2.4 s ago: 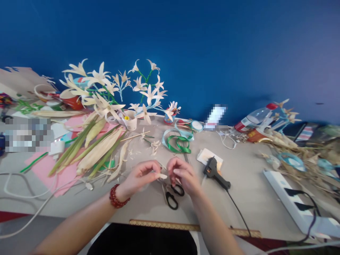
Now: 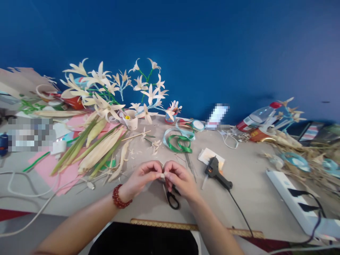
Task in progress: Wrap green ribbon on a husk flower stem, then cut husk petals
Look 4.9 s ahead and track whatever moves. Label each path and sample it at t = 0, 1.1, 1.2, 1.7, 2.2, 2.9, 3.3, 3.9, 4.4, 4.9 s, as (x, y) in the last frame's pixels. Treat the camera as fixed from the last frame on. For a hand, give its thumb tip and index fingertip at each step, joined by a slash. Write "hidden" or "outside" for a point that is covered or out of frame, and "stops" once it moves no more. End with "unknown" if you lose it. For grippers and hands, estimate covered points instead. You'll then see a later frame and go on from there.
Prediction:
small pale husk petal: (163, 175) (163, 175) (162, 175) (163, 173) (163, 173) (163, 170) (163, 163) (161, 168) (162, 164) (155, 156)
left hand: (162, 174)/(160, 176) (160, 173)/(159, 175) (159, 171)/(158, 174) (160, 171)/(160, 173) (155, 167)/(152, 172) (159, 167)/(158, 171) (155, 159)/(156, 158) (161, 169)/(159, 171) (160, 166)/(159, 167) (155, 160)/(154, 160)
right hand: (165, 172)/(167, 175) (165, 174)/(167, 176) (169, 172)/(171, 175) (164, 172)/(166, 174) (169, 171)/(170, 173) (175, 162)/(175, 166) (168, 163)/(169, 167) (164, 163)/(164, 167) (166, 165)/(166, 168) (178, 196)/(178, 189)

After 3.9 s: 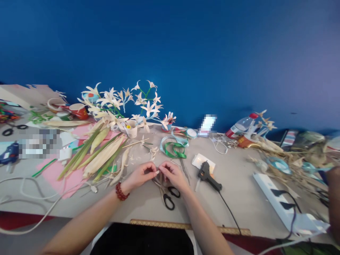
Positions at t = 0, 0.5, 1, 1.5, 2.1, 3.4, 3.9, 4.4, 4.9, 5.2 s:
black-handled scissors: (165, 192) (165, 192) (167, 190) (169, 193) (175, 187) (163, 181) (163, 180) (162, 180) (162, 181) (166, 181)
small pale husk petal: (158, 171) (159, 168) (153, 160) (153, 160) (152, 159) (157, 167) (157, 166) (156, 166) (156, 166) (153, 163)
left hand: (158, 172)/(156, 174) (157, 169)/(156, 171) (153, 164)/(151, 164) (152, 164)/(151, 164) (151, 161)/(150, 162) (157, 168)/(157, 170) (158, 167)/(157, 170) (157, 167)/(156, 170) (156, 167)/(155, 169) (153, 163)/(152, 165)
right hand: (161, 167)/(161, 171) (162, 169)/(162, 171) (174, 198)/(173, 192) (181, 199)/(179, 197) (176, 193)/(179, 192) (162, 186)/(163, 189) (161, 186)/(163, 188) (159, 186)/(164, 189) (160, 185)/(164, 190) (162, 187)/(168, 190)

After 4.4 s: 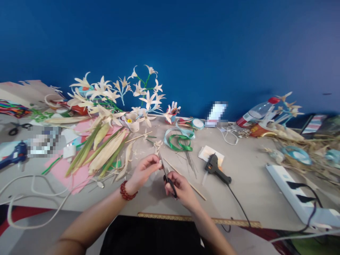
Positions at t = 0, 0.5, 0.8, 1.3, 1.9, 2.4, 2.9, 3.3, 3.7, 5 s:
black-handled scissors: (167, 178) (167, 179) (171, 178) (164, 186) (162, 190) (166, 190) (167, 193) (167, 193) (167, 193) (169, 190)
small pale husk petal: (160, 163) (160, 163) (157, 159) (157, 151) hidden hidden hidden hidden hidden hidden
thin corn husk strip: (168, 175) (168, 175) (168, 175) (168, 175) (167, 176) (167, 177) (171, 174) (169, 174) (174, 168) (153, 154)
left hand: (161, 164)/(160, 166) (160, 164)/(159, 166) (157, 159)/(156, 162) (155, 153)/(156, 154) (165, 162)/(163, 162) (162, 170)/(162, 173) (165, 170)/(163, 175) (167, 173)/(165, 176) (169, 172)/(165, 179) (156, 159)/(154, 158)
right hand: (164, 183)/(169, 184) (165, 183)/(169, 185) (167, 183)/(174, 185) (171, 192)/(170, 184) (170, 198)/(169, 189) (174, 198)/(171, 190) (169, 174)/(171, 174) (172, 169)/(172, 175) (172, 169)/(172, 165) (178, 195)/(176, 191)

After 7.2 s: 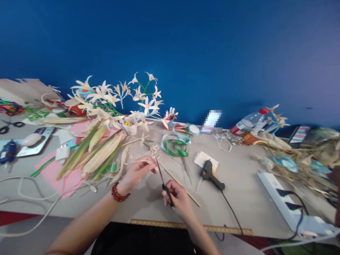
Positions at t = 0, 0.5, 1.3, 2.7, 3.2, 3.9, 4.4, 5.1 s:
thin corn husk strip: (148, 162) (145, 167) (142, 167) (154, 169) (155, 170) (158, 167) (158, 166) (156, 165)
left hand: (155, 164)/(155, 170) (154, 165)/(154, 171) (153, 165)/(154, 169) (158, 169)/(156, 174) stops
right hand: (161, 190)/(167, 195) (161, 190)/(163, 191) (159, 188)/(160, 191) (165, 192)/(167, 192) stops

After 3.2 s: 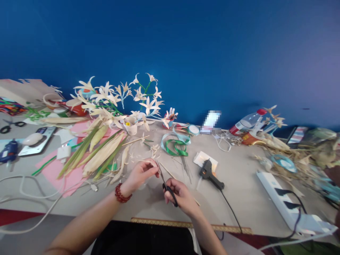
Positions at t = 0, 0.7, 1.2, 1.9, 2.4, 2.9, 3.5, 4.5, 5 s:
black-handled scissors: (166, 186) (164, 185) (163, 184) (164, 185) (165, 185) (164, 184) (165, 184) (181, 179) (172, 176)
thin corn husk strip: (155, 169) (159, 166) (158, 165) (157, 164) (156, 166) (157, 167) (157, 169) (162, 178) (163, 183)
left hand: (159, 168)/(157, 173) (160, 169)/(159, 169) (160, 167)/(157, 171) (159, 167)/(156, 172) (158, 168)/(156, 172) (159, 171)/(156, 175) (158, 170)/(156, 175) (165, 178)/(161, 184) (164, 179)/(161, 182)
right hand: (163, 191)/(167, 192) (160, 190)/(167, 190) (162, 188)/(164, 189) (162, 188)/(165, 191) (163, 190)/(167, 193) (161, 189)/(166, 190) (163, 188)/(168, 190) (175, 184)/(177, 185) (164, 187)/(171, 179)

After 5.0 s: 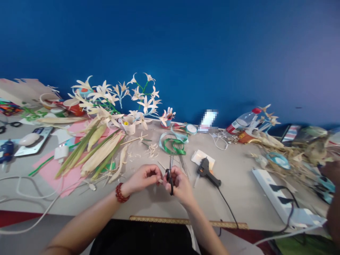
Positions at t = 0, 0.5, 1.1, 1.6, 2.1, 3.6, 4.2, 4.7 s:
black-handled scissors: (170, 174) (171, 171) (163, 182) (162, 185) (163, 185) (171, 170) stops
thin corn husk strip: (161, 181) (159, 174) (155, 166) (155, 166) (156, 167) (159, 180) (160, 178) (157, 171)
left hand: (162, 177)/(160, 180) (159, 171)/(157, 174) (156, 167)/(154, 171) (156, 168)/(154, 171) (157, 168)/(154, 173) (161, 176)/(157, 180) (159, 177)/(159, 180) (159, 170)/(158, 173)
right hand: (162, 185)/(169, 177) (162, 180)/(169, 174) (161, 186)/(164, 186) (159, 192)/(164, 190) (160, 191)/(165, 191) (163, 177)/(169, 174) (162, 181)/(167, 174) (159, 178)/(167, 174)

